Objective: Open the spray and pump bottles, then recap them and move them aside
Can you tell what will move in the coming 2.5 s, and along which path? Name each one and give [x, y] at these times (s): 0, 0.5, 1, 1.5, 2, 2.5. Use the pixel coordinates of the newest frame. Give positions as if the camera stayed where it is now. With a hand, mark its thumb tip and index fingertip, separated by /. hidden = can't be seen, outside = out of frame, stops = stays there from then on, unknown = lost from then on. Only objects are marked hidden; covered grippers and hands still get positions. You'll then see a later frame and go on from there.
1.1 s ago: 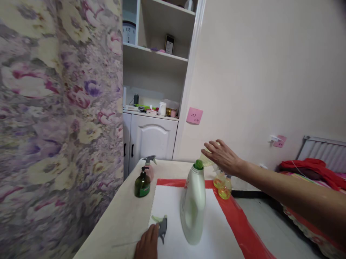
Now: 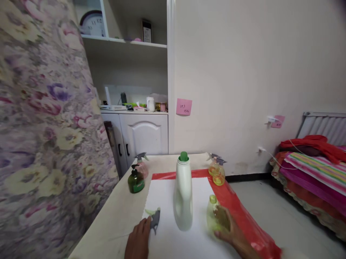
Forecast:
translucent yellow-green spray bottle body: [218, 218] [215, 232] [207, 249] [207, 251] [206, 253] [207, 249]
grey trigger spray head with tube: [155, 219] [153, 209] [161, 207] [178, 212] [190, 226] [187, 227]
left hand: [138, 236]/[149, 219] [147, 224]/[148, 213] [174, 218]/[166, 205] [191, 223]/[184, 211] [206, 239]/[197, 226] [205, 235]/[194, 224]
right hand: [214, 230]/[214, 204] [215, 253]/[212, 216] outside/[206, 228] outside/[206, 229] outside/[205, 230] outside/[210, 232]

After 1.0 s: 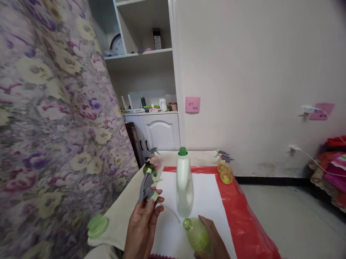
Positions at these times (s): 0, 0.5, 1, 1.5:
grey trigger spray head with tube: [147, 189] [161, 195] [177, 210] [175, 210]
left hand: [155, 198]/[154, 189] [169, 205]/[168, 196] [187, 223]/[185, 212] [187, 219]/[183, 210]

